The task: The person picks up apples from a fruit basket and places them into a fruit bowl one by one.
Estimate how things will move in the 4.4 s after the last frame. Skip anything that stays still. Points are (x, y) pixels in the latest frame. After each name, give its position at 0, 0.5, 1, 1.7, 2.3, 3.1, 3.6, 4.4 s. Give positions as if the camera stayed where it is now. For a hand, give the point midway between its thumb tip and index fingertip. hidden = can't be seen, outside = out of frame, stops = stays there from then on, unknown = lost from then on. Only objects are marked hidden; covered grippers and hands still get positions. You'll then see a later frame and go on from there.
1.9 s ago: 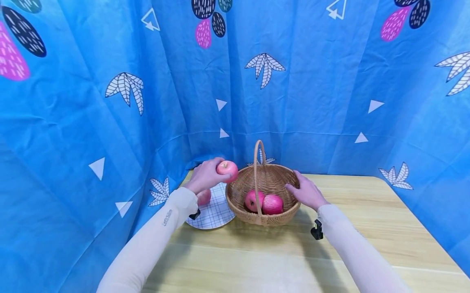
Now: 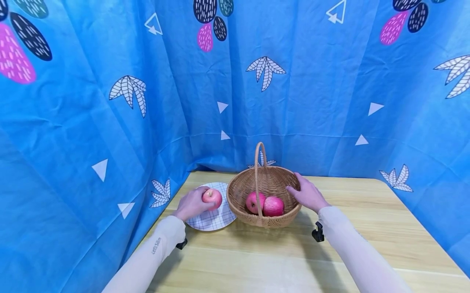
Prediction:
pale red apple: (211, 199) (214, 196) (217, 193) stops
left hand: (210, 197) (212, 195) (216, 191) (221, 188) (222, 187) (221, 185) (220, 183) (226, 179)

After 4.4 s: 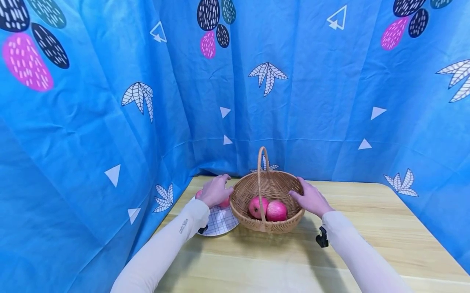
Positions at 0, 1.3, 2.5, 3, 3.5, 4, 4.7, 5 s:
left hand: (229, 183) (254, 189) (252, 205) (258, 209) stops

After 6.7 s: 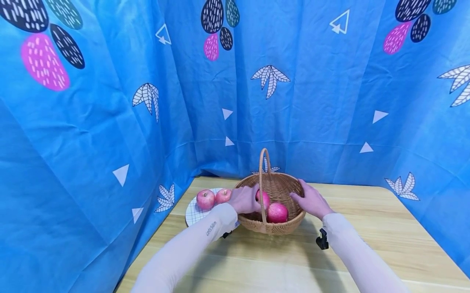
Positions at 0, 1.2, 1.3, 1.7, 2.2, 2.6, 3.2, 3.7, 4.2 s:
red apple: (261, 200) (249, 192) (248, 192) (238, 189) (227, 192) (221, 197) (212, 203) (205, 213) (201, 219)
left hand: (258, 202) (249, 193) (247, 192) (238, 190) (226, 192) (219, 196) (211, 204) (204, 210) (201, 219)

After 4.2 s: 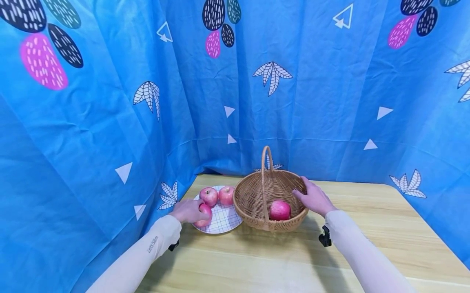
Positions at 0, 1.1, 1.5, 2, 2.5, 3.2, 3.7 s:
left hand: (203, 215) (205, 205) (204, 201) (216, 200) (229, 194) (253, 191) (259, 198)

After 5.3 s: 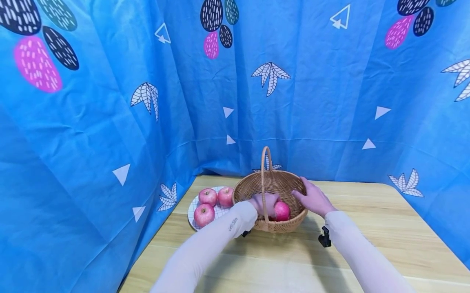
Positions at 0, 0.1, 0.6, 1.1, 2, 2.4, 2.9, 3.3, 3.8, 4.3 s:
red apple: (281, 212) (281, 212) (281, 212) (282, 212) (281, 213) (279, 211) (275, 204) (267, 194) (259, 190) (251, 188)
left hand: (276, 211) (276, 211) (276, 213) (279, 213) (278, 214) (276, 213) (272, 205) (266, 194) (258, 190) (249, 186)

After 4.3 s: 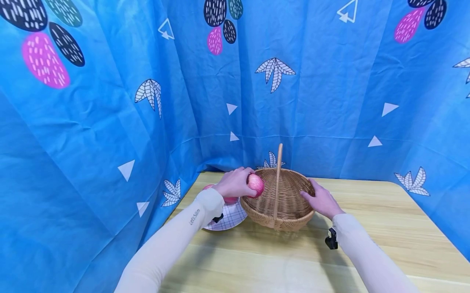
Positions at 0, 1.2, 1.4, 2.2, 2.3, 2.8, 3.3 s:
red apple: (254, 186) (231, 188) (229, 192) (229, 204) (229, 205) (230, 209) (231, 209)
left hand: (252, 184) (229, 186) (228, 191) (228, 199) (228, 200) (231, 204) (232, 205)

